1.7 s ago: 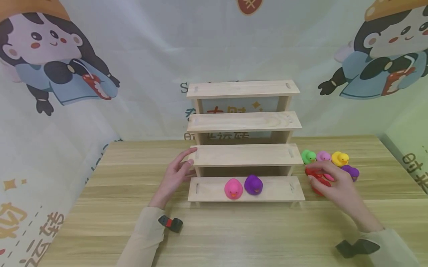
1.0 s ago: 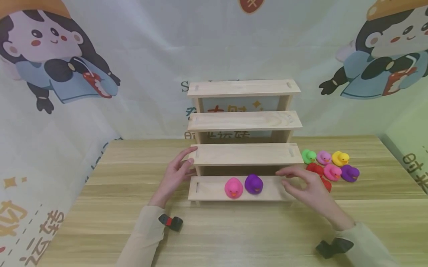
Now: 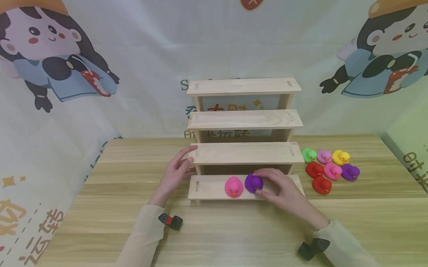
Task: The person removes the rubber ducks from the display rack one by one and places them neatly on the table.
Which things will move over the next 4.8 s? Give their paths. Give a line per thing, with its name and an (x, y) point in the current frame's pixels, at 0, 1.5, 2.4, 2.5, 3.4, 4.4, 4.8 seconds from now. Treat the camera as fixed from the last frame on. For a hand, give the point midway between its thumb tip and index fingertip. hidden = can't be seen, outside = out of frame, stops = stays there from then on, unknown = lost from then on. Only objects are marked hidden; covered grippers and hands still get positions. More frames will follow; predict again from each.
purple rubber duck: (253, 183) (281, 184) (307, 181) (311, 182) (341, 184) stops
right hand: (247, 180) (274, 179) (299, 178) (302, 179) (330, 181) stops

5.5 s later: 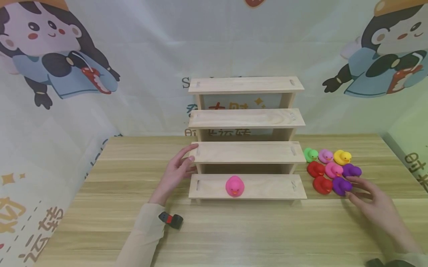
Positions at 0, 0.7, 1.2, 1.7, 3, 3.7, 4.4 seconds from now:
right hand: (331, 181) (326, 181) (319, 174) (298, 172) (257, 179) (231, 181) (227, 186)

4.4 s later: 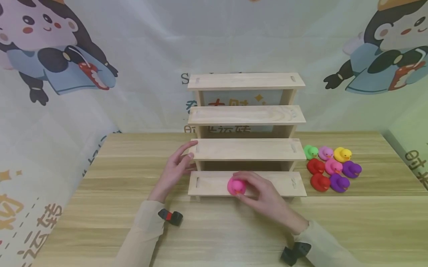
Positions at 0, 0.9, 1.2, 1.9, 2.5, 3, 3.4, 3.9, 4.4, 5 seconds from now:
pink rubber duck: (237, 186) (254, 186) (261, 186) (273, 185) (285, 183) (303, 177) (318, 176) (339, 177) (360, 181) (365, 185)
right hand: (227, 183) (245, 183) (251, 181) (264, 181) (276, 179) (293, 174) (306, 173) (326, 172) (345, 176) (351, 180)

